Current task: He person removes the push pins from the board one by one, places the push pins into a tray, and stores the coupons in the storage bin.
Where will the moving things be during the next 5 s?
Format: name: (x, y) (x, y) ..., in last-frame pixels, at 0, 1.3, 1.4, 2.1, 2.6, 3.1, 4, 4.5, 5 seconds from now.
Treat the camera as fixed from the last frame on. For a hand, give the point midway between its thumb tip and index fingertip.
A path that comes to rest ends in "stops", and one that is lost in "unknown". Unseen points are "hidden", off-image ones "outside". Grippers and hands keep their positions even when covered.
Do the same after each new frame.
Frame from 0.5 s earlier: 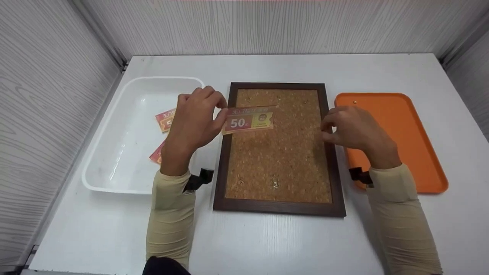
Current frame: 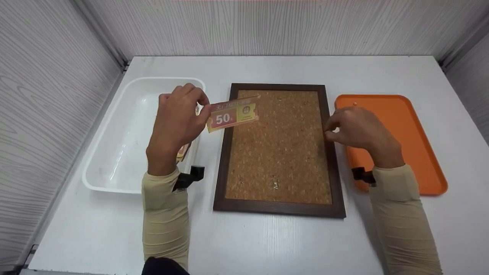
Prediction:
red and yellow 50 coupon: (233, 114) (201, 109) (199, 110) (184, 110) (174, 111) (167, 111) (174, 125) (173, 131) (181, 144)
small metal push pin: (325, 131) (333, 130) (333, 130) (340, 130) (342, 130) (345, 131) (347, 133) hidden hidden
left hand: (203, 102) (176, 102) (175, 102) (155, 104) (145, 104) (137, 106) (149, 117) (151, 123) (155, 122)
right hand: (324, 130) (330, 128) (330, 129) (337, 129) (339, 130) (341, 130) (344, 133) (345, 137) (347, 138)

